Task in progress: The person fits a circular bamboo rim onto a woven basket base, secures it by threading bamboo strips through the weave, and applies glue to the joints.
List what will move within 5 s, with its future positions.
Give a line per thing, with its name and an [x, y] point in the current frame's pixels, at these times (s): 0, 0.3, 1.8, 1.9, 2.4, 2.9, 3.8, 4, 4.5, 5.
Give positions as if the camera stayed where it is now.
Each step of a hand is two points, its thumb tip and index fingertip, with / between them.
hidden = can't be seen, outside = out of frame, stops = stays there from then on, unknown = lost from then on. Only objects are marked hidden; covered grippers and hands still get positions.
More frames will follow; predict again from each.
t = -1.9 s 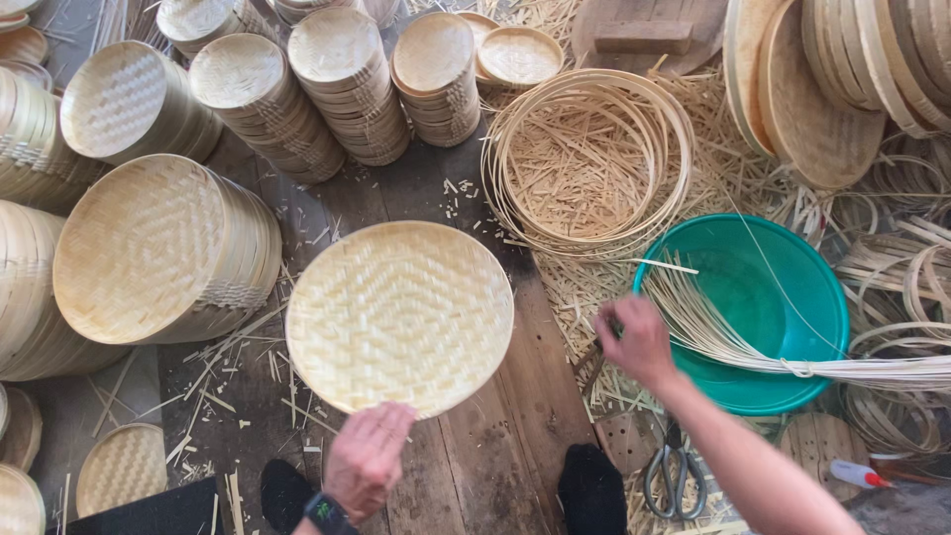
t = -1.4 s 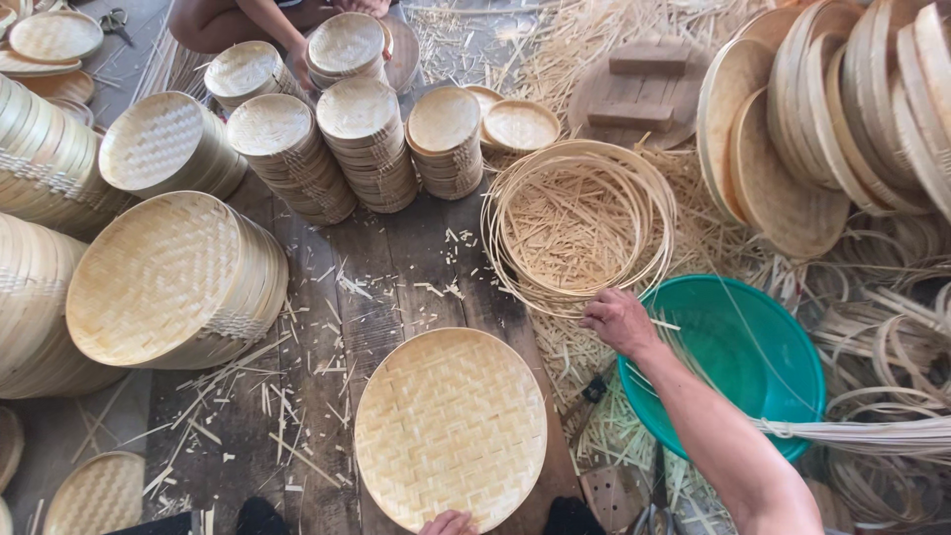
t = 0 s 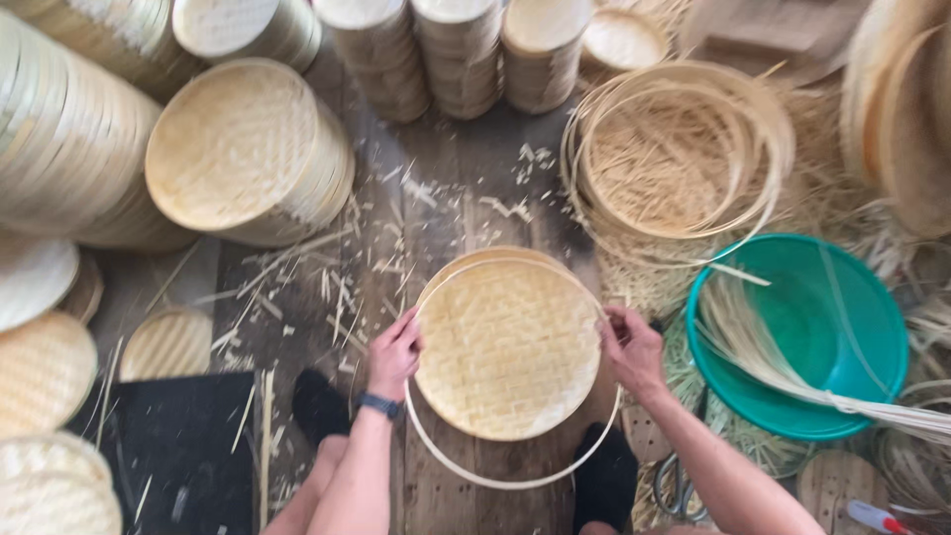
thin bamboo rim hoop: [513, 372] [515, 349] [526, 338] [526, 338] [522, 336] [520, 334] [513, 334] [524, 349] [522, 344] [516, 348]
wooden clamp with black binding: [652, 332] [652, 332] [652, 332] [633, 326] [654, 294] [559, 249] [523, 248] stops
left hand: [412, 326]/[414, 310] [430, 317]/[428, 307] [486, 272]/[486, 267] [485, 272]/[486, 267] [480, 274]/[482, 268] [489, 273]/[490, 264] [493, 298]/[484, 278] [491, 464]/[476, 436] [497, 442]/[474, 434] [489, 456]/[470, 437]
right hand: [596, 320]/[603, 303] [595, 306]/[597, 298] [652, 353]/[639, 332] [655, 351]/[649, 331] [648, 294]/[654, 295] [567, 205]/[576, 211] [550, 347]/[552, 329] [565, 446]/[567, 432] [567, 438]/[572, 433] [561, 455]/[549, 419]

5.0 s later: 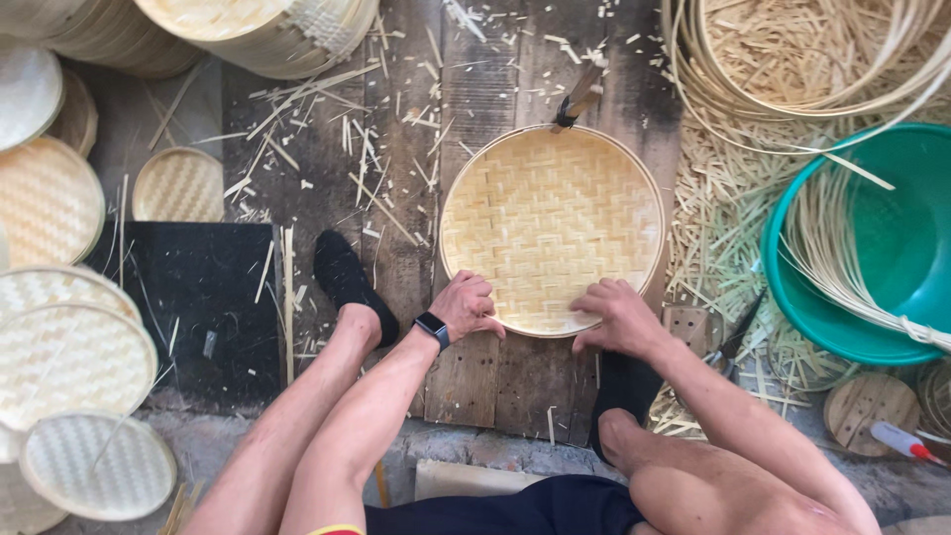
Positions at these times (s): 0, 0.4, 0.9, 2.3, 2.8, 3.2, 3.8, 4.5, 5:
round woven bamboo tray: [551, 230] [547, 220] [548, 206] [541, 228] [548, 228] [556, 221] [544, 226] [552, 244] [550, 240]
thin bamboo rim hoop: [551, 232] [547, 221] [548, 206] [541, 228] [548, 228] [556, 221] [544, 226] [552, 244] [550, 240]
left hand: [503, 337]/[486, 316] [507, 329]/[491, 315] [508, 310]/[496, 310] [523, 335]/[497, 321] [530, 341]/[502, 327] [535, 334]/[505, 319] [536, 337]/[509, 323] stops
right hand: [579, 347]/[574, 311] [619, 318]/[603, 309] [575, 315]/[576, 309] [669, 224]/[678, 154] [525, 159]/[549, 127] [505, 141]/[524, 131] [586, 137]/[610, 142] [648, 202]/[666, 207] [619, 244]/[631, 229]

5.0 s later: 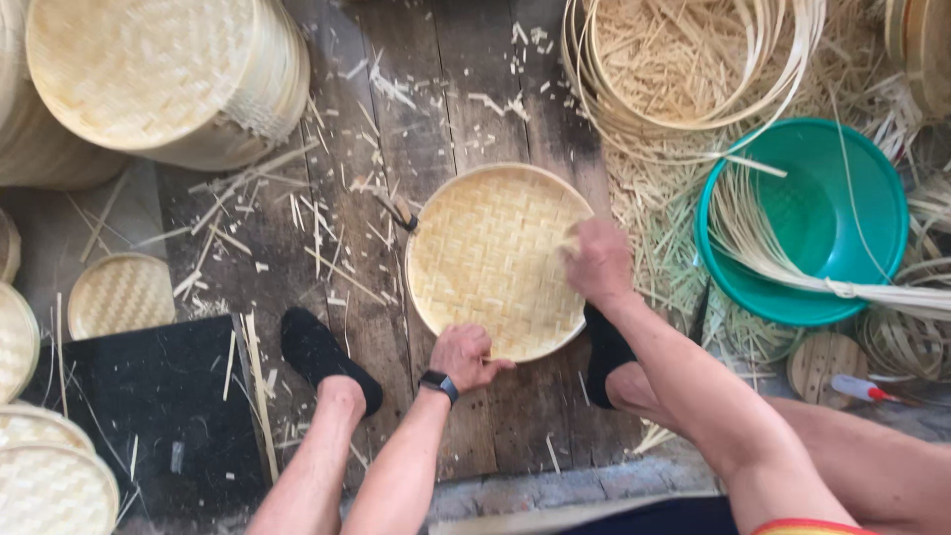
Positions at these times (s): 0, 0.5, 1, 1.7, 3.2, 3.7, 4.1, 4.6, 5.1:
round woven bamboo tray: [502, 263] [505, 254] [493, 245] [484, 233] [494, 239] [499, 230] [493, 225] [496, 226] [490, 219]
thin bamboo rim hoop: [502, 263] [505, 254] [493, 245] [484, 233] [494, 239] [499, 230] [493, 225] [496, 226] [490, 219]
left hand: [514, 364]/[481, 357] [504, 372]/[477, 355] [473, 345]/[465, 344] [488, 338]/[475, 338] [494, 334]/[484, 333] [481, 318]/[467, 312] [519, 323]/[511, 318] [514, 321]/[501, 317] [522, 315]/[508, 309]
right hand: [564, 255]/[572, 239] [536, 359]/[540, 339] [557, 331]/[557, 328] [516, 338]/[519, 327] [512, 343]/[528, 325] [520, 334]/[533, 316] [540, 325]/[547, 309] [547, 329]/[561, 306] [551, 320]/[558, 304]

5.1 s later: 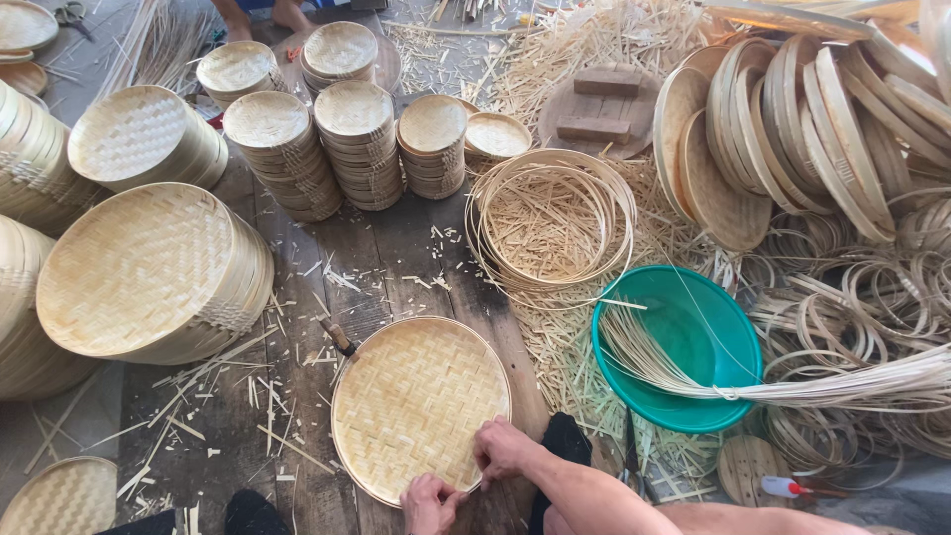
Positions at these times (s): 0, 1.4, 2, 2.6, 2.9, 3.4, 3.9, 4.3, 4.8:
wooden clamp with black binding: [343, 342] [343, 342] [343, 342] [343, 342] [343, 342] [343, 342] [343, 342] [343, 342] [497, 413]
left hand: [467, 497]/[452, 494] [463, 486]/[453, 480] [420, 500]/[418, 500] [447, 483]/[436, 483] [458, 489]/[448, 481] [440, 491]/[426, 491] [459, 478]/[447, 476] [452, 477]/[443, 477] [467, 477]/[468, 465]
right hand: [490, 491]/[492, 473] [482, 482]/[480, 467] [485, 471]/[484, 455] [482, 472]/[484, 455] [487, 470]/[486, 453] [488, 465]/[486, 452] [486, 467]/[485, 452] [575, 452]/[567, 432] [481, 430]/[481, 400]

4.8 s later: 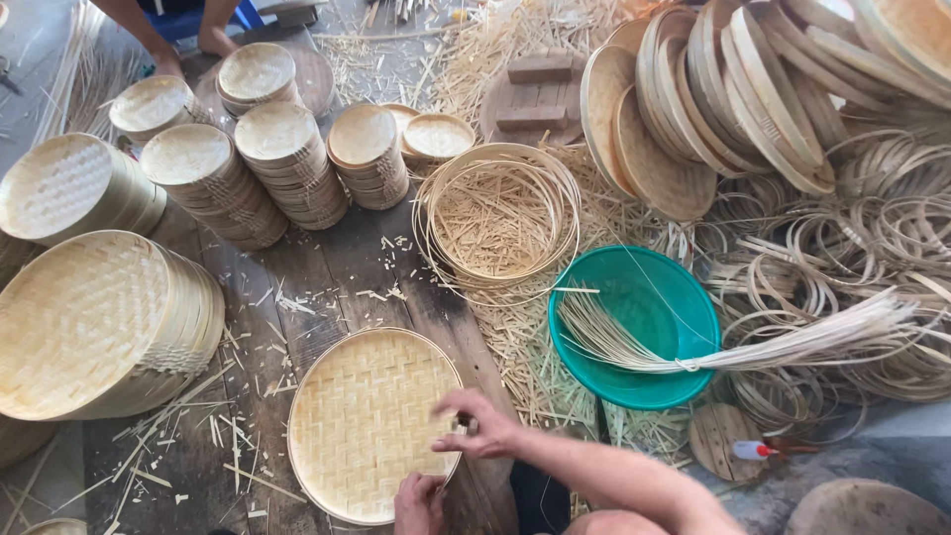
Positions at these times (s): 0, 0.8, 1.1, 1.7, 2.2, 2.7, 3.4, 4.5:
round woven bamboo tray: [376, 425] [372, 421] [374, 427] [377, 426] [376, 426] [374, 437] [347, 423] [366, 416]
thin bamboo rim hoop: [376, 425] [372, 421] [374, 427] [377, 426] [376, 426] [374, 437] [345, 415] [365, 413]
wooden clamp with black binding: [465, 422] [465, 342] stops
left hand: [443, 490]/[443, 478] [435, 496]/[424, 483] [440, 502]/[427, 494] [432, 504]/[424, 496] [439, 497]/[430, 497] [309, 491]/[284, 499] [312, 457]/[277, 426] [291, 454]/[281, 437]
right hand: [435, 450]/[436, 418] [442, 479]/[434, 461] [454, 485]/[454, 469] [454, 481]/[452, 468] [452, 480]/[450, 464] [449, 416]/[455, 400] [411, 387]/[400, 368] [542, 427]/[544, 418]

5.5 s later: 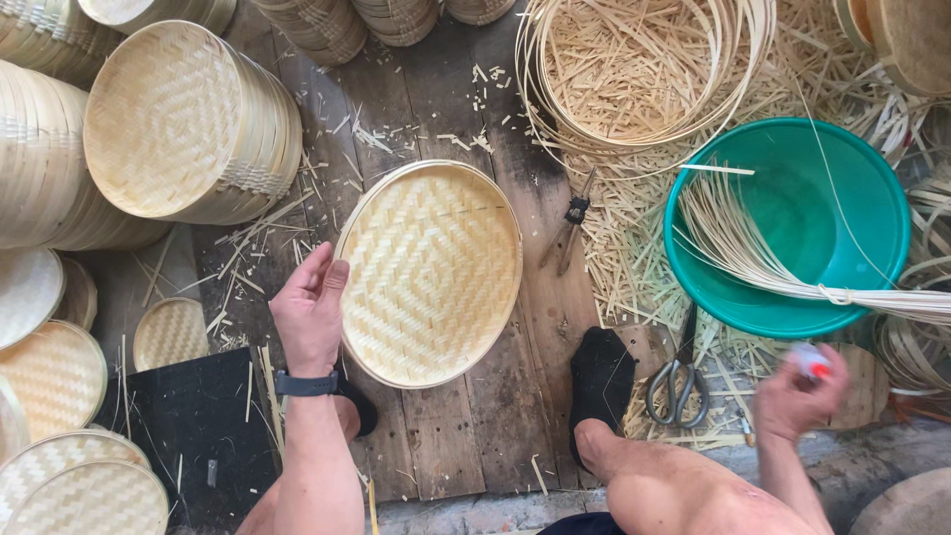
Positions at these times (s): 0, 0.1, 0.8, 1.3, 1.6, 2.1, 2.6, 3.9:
round woven bamboo tray: [429, 273] [422, 264] [447, 209] [440, 217] [444, 236] [448, 281] [529, 281] hidden
thin bamboo rim hoop: [429, 273] [422, 264] [447, 209] [440, 217] [444, 236] [448, 281] [529, 281] hidden
small glue bottle with red nozzle: [810, 363] [735, 327] [515, 268] [541, 275] [734, 328] [893, 433] [910, 433] [910, 433]
left hand: [344, 265]/[330, 247] [347, 272]/[331, 243] [431, 224]/[403, 188] [427, 234]/[398, 198] [424, 253]/[397, 217] [401, 283]/[380, 257] [404, 289]/[419, 282] [426, 286]/[425, 273]
right hand: [790, 357]/[824, 346] [720, 328]/[744, 311] [517, 280]/[516, 258] [540, 289]/[544, 268] [716, 334]/[746, 319] [869, 407]/[929, 431] [704, 366]/[662, 329] [579, 425]/[591, 418]

